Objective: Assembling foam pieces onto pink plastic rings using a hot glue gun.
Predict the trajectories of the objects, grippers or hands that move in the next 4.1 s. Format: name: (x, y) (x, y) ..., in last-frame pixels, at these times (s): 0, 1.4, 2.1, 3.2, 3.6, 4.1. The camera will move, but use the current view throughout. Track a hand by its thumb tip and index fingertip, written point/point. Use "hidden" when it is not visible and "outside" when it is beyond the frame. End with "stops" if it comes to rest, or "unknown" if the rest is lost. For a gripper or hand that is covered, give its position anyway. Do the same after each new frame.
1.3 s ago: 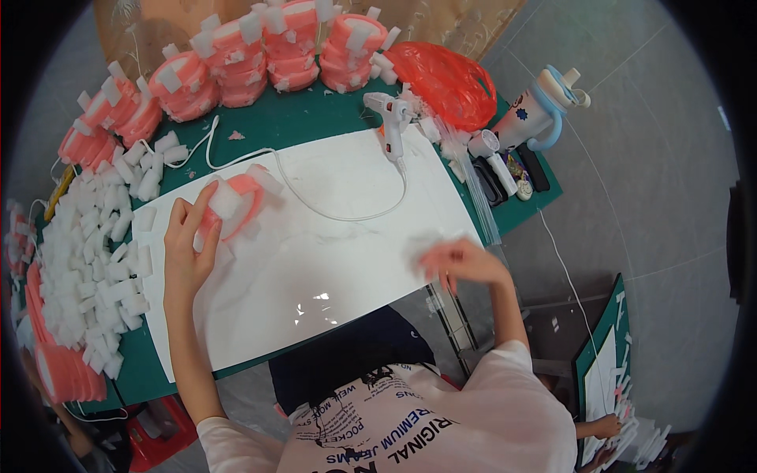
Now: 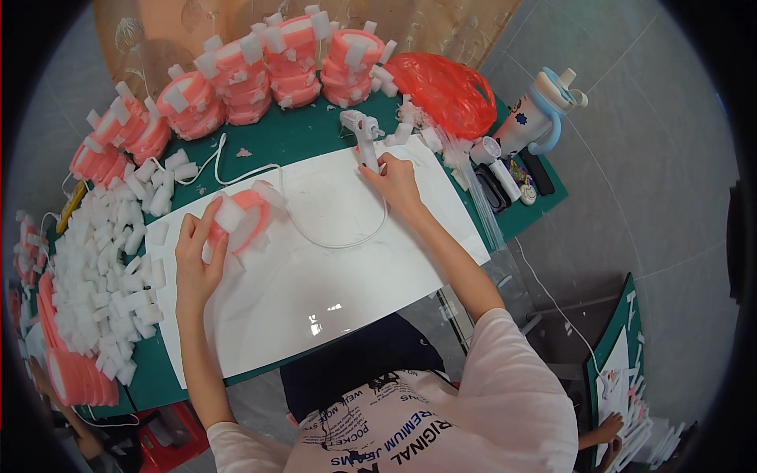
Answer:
right hand: (362, 172)/(378, 170) (450, 99)/(450, 100) (549, 33)/(543, 28) (453, 95)/(427, 71) (439, 101)/(431, 76) (445, 185)/(436, 166)

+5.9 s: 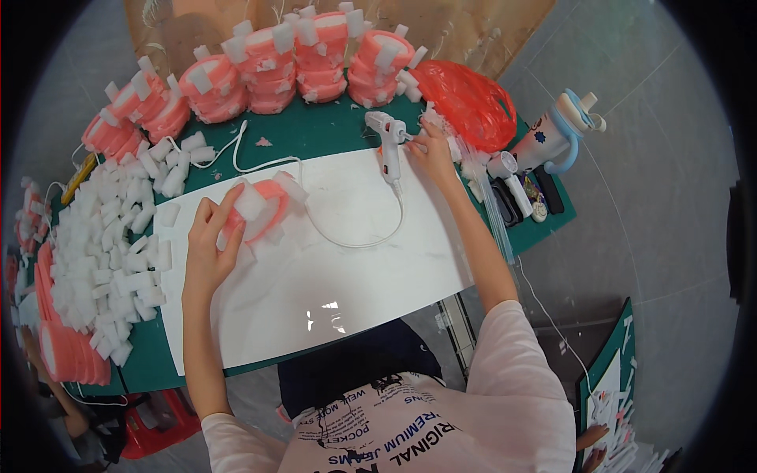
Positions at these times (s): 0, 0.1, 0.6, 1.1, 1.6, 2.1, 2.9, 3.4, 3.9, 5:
white hot glue gun: (389, 138) (389, 138) (389, 138) (385, 133) (412, 134) (412, 137) stops
translucent glue stick: hidden hidden hidden hidden hidden hidden hidden (477, 171) (473, 157) (465, 153)
left hand: (237, 225)/(238, 187) (236, 227)/(237, 187) (236, 226)/(238, 186) (234, 227)/(235, 189) (226, 226)/(224, 186) stops
right hand: (408, 145)/(409, 130) (405, 146)/(406, 137) (419, 142)/(421, 126) (380, 161)/(394, 160) (413, 163)/(424, 161) (405, 172)/(427, 175) (461, 163)/(479, 154) (473, 174)/(479, 164) (473, 165)/(477, 156) (485, 140)/(482, 131)

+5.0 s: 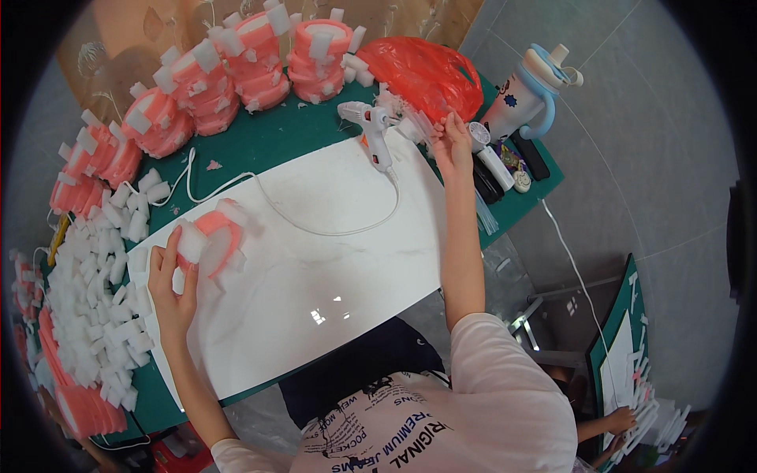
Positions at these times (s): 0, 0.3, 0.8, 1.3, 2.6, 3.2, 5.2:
translucent glue stick: (431, 134) (427, 129) (423, 126) (421, 125) (415, 123) stops
right hand: (450, 116)/(446, 106) (446, 115)/(443, 108) (431, 125)/(430, 115) (427, 125)/(426, 115) (422, 126)/(425, 116) (424, 129)/(427, 108) (416, 86)/(403, 85)

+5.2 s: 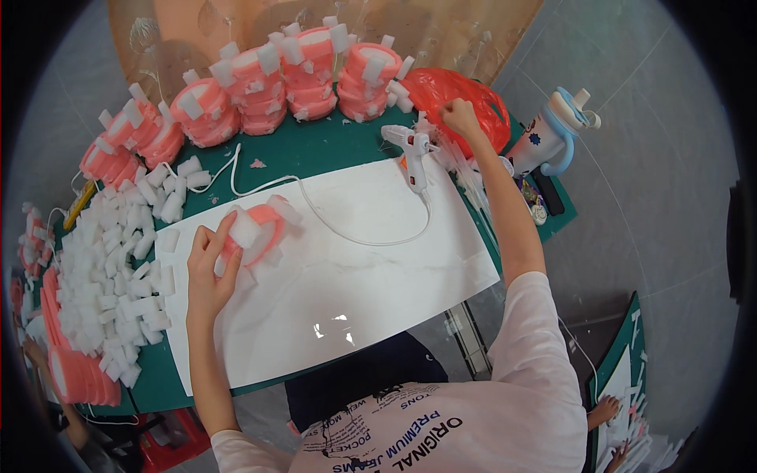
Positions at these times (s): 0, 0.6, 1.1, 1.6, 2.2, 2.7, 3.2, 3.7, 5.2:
pink ring with white foam tabs: (253, 234) (252, 235) (252, 234) (247, 233) (245, 233) (251, 232) (234, 244) (224, 253) (216, 237)
left hand: (235, 252)/(232, 215) (235, 253)/(232, 215) (237, 253)/(234, 215) (235, 253)/(231, 215) (233, 255)/(229, 216) (239, 250)/(238, 212) (242, 253)/(239, 215) (240, 245)/(240, 215) (237, 244)/(218, 200)
right hand: (450, 115)/(438, 114) (459, 76)/(447, 65) (454, 122)/(444, 121) (448, 122)/(439, 120) (424, 90)/(430, 92) (458, 114)/(447, 110) (401, 129)/(388, 91) (267, 237)/(237, 219) (317, 296)/(289, 296)

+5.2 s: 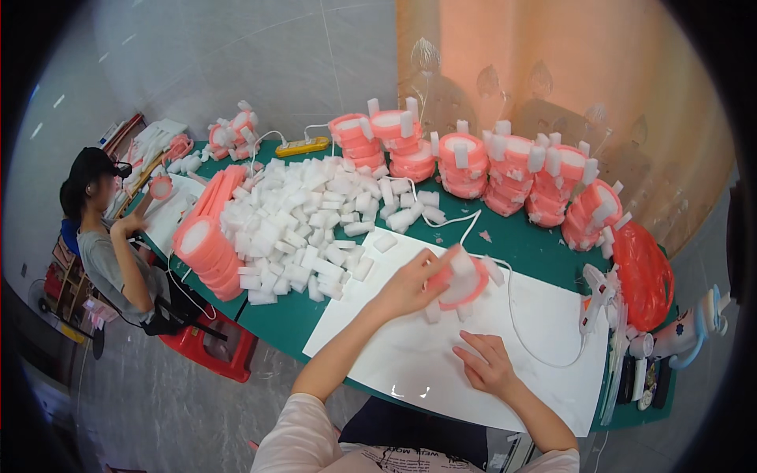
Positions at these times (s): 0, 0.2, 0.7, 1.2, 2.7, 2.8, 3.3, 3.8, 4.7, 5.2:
pink ring with white foam tabs: (459, 279) (448, 244) (247, 154) (247, 171) (257, 165) (257, 165) (257, 165) (257, 165) hidden hidden
left hand: (443, 286)/(454, 247) (422, 250)/(404, 207) (247, 164)/(242, 172) (240, 169)/(240, 171) (342, 128)/(331, 123) (351, 128)/(346, 127) (336, 125)/(337, 126) (345, 123)/(348, 124) (331, 129)/(333, 127) (342, 129)/(342, 125)

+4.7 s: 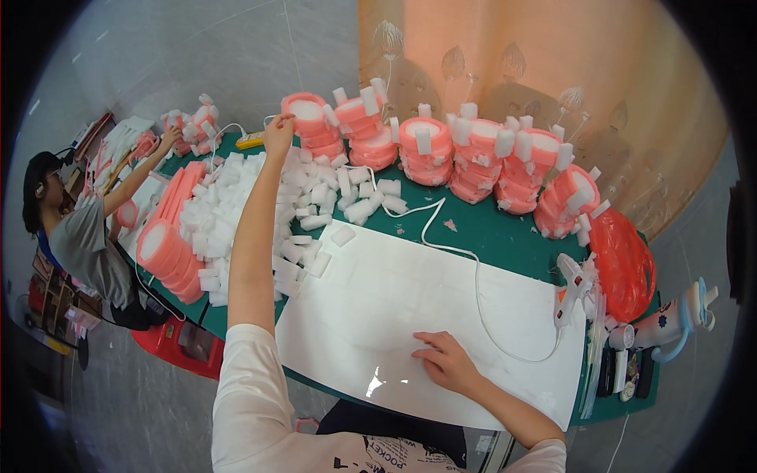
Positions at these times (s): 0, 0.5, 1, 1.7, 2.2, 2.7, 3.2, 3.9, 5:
pink ring with white center: (305, 111) (323, 107) (318, 112) (354, 240) (365, 319) stops
pink ring with white center: hidden hidden hidden (314, 122) (315, 125) (362, 123) (363, 118) (372, 132) hidden
pink ring with white foam tabs: (358, 110) (358, 110) (358, 110) (369, 112) (367, 112) (366, 105) (372, 92) (375, 110) (377, 132)
left hand: (292, 119)/(294, 116) (302, 119)/(303, 115) (305, 125)/(305, 121) (330, 215)/(338, 217) (339, 138)/(338, 144) (353, 118)/(346, 118) (361, 120)/(344, 110) (351, 120)/(360, 126) (372, 274)/(372, 242)
right hand: (427, 361)/(419, 356) (428, 357)/(419, 350) (365, 174)/(352, 161) (382, 138)/(371, 135) (370, 130)/(368, 125) (374, 116)/(364, 95) (371, 105)/(369, 83) (385, 126)/(375, 118) (467, 329)/(456, 316)

